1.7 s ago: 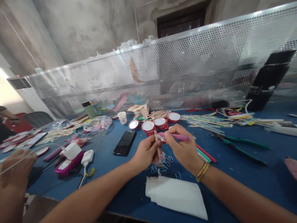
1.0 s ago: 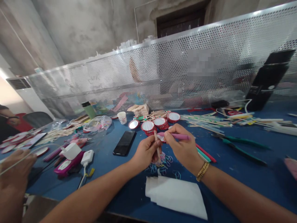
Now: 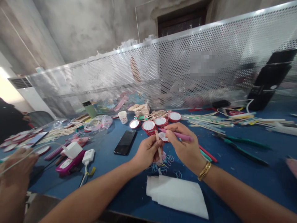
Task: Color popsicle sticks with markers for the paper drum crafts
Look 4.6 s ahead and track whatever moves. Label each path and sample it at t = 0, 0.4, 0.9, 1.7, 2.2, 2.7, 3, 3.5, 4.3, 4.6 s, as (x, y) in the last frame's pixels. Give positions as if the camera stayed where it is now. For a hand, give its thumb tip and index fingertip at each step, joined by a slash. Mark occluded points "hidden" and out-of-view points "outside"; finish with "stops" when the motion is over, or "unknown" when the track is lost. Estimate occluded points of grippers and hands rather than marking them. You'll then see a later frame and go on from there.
right hand: (168, 131)/(166, 133) (167, 131)/(168, 136) (167, 131)/(170, 138) stops

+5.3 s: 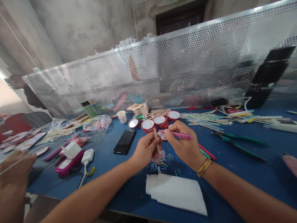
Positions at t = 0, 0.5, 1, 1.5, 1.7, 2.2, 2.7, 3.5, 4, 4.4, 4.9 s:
right hand: (167, 130)/(170, 137) (164, 133)/(169, 139) (166, 132)/(169, 138) (168, 129)/(171, 135) (167, 131)/(170, 137) (165, 132)/(169, 138) (165, 133)/(168, 138) (166, 130)/(166, 131) (167, 129)/(169, 135) stops

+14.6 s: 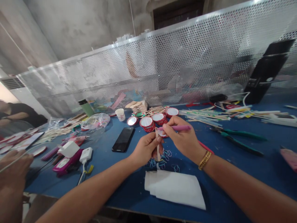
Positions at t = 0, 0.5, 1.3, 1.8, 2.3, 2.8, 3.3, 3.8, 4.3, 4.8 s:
pink marker: (174, 128) (174, 129) (174, 128) (174, 128) (174, 128) (178, 124) (173, 129) (172, 130) (172, 129) (178, 122)
left hand: (164, 136)/(162, 143) (165, 136)/(162, 143) (164, 135)/(162, 143) (164, 135)/(162, 143) (164, 135)/(161, 143) (165, 137)/(164, 143) (164, 135)/(163, 146) (164, 136)/(162, 149) (163, 137)/(160, 147) (161, 136)/(161, 145)
right hand: (165, 125)/(169, 132) (165, 126)/(168, 133) (165, 125)/(169, 132) (166, 125)/(169, 132) (166, 126)/(169, 132) (168, 120)/(171, 126) (160, 131)/(161, 125) (159, 133)/(160, 126) (158, 132)/(161, 126) (171, 118)/(164, 121)

